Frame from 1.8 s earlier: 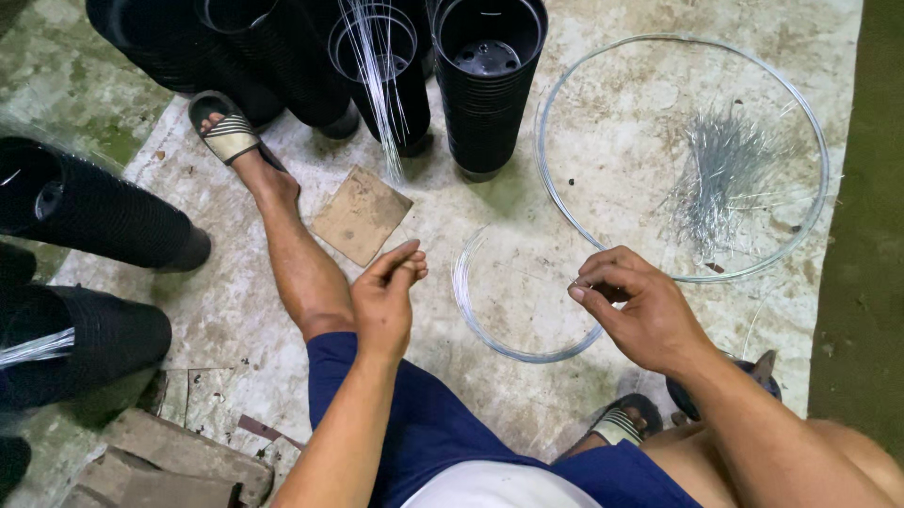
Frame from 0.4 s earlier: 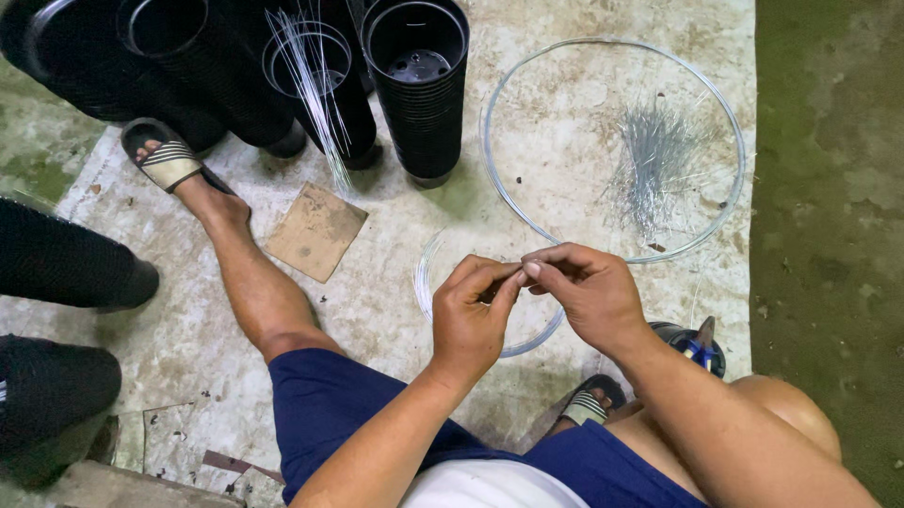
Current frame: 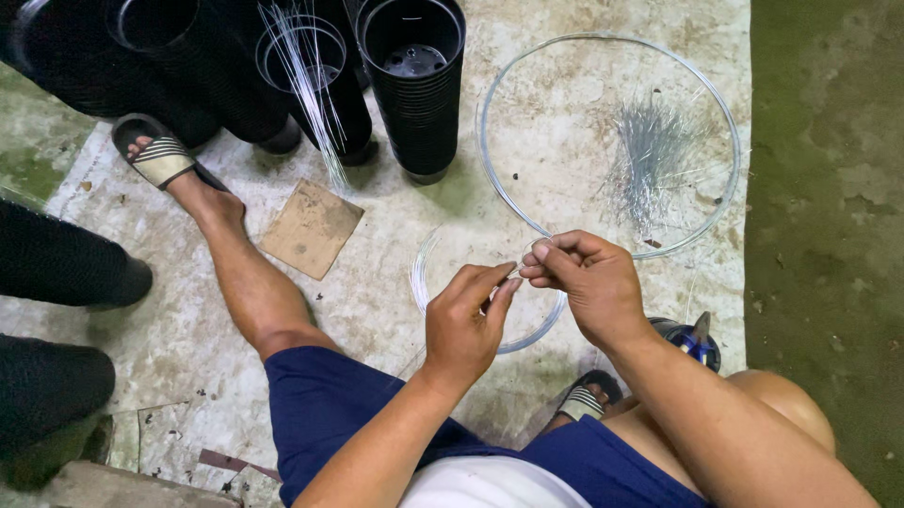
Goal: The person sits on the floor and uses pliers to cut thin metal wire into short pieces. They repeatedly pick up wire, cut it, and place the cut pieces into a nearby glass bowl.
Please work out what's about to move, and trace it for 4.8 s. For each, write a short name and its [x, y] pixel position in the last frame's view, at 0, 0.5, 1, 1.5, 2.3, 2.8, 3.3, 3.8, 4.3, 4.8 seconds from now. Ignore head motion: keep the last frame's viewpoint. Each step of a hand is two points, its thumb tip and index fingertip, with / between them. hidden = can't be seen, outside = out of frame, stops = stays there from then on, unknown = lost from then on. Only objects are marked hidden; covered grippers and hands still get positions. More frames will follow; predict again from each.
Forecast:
thin metal wire strand: [520, 271] [505, 277] [507, 292] [508, 297] [506, 300] [504, 300] [498, 285] [503, 297] [521, 336] [502, 307]
left hand: [510, 282]/[510, 267] [497, 291]/[496, 281] [494, 306]/[496, 297] [495, 312]/[495, 303] [495, 313]/[498, 306] [492, 312]/[497, 307] [491, 290]/[494, 289] [501, 311]/[501, 305] [510, 348]/[516, 342] [493, 316]/[496, 316]
right hand: [544, 249]/[537, 250] [538, 268]/[524, 263] [529, 284]/[525, 283] [523, 290]/[521, 289] [521, 295]/[518, 292] [519, 296]/[515, 292] [512, 301]/[507, 289] [523, 313]/[510, 297] [530, 328]/[527, 326] [515, 316]/[514, 316]

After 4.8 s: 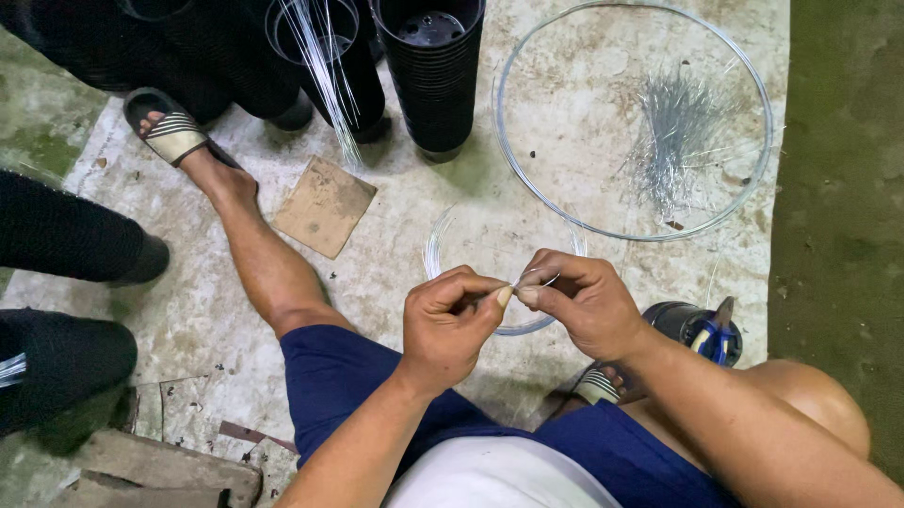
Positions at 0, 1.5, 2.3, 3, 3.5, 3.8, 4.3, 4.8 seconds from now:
thin metal wire strand: [514, 288] [520, 285] [502, 330] [548, 299] [531, 277] [524, 278] [531, 287] [526, 297]
left hand: [505, 298]/[508, 297] [508, 294]/[511, 282] [480, 334]/[483, 326] [538, 311]/[541, 305] [523, 287]/[526, 276] [515, 282]/[518, 270] [523, 295]/[527, 286] [516, 308]/[519, 299]
right hand: [526, 298]/[526, 298] [534, 311]/[533, 300] [519, 322]/[510, 321] [556, 292]/[555, 300] [545, 291]/[538, 290] [534, 294]/[529, 292] [543, 293]/[545, 285] [537, 290]/[533, 296]

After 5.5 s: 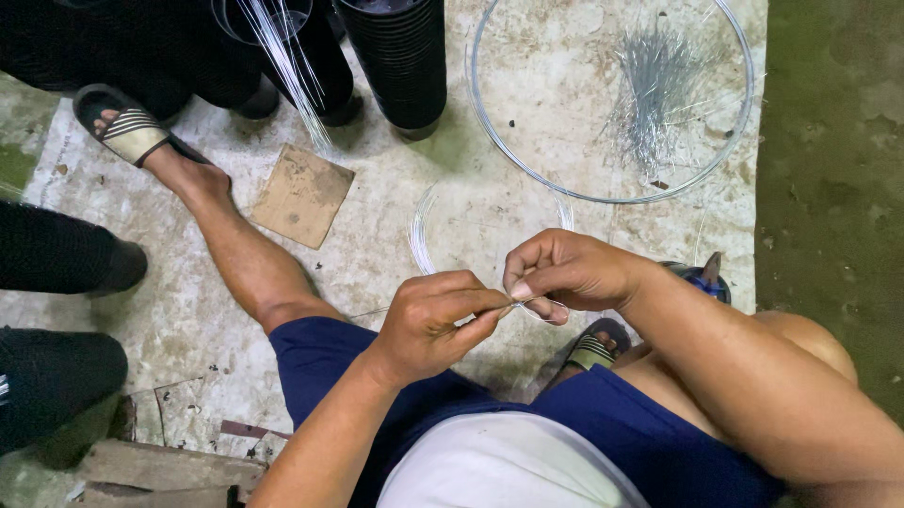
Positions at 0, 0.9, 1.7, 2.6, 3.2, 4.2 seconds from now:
thin metal wire strand: [513, 302] [496, 290] [504, 302] [494, 288] [497, 298] [502, 303]
left hand: [500, 314]/[509, 299] [479, 303]/[484, 289] [494, 321]/[497, 302] [486, 297]/[487, 300] [487, 305]/[488, 303] [484, 324]/[493, 304]
right hand: [519, 291]/[519, 301] [508, 303]/[506, 283] [519, 312]/[521, 299] [503, 296]/[501, 280] [512, 300]/[508, 294] [501, 299]/[508, 312]

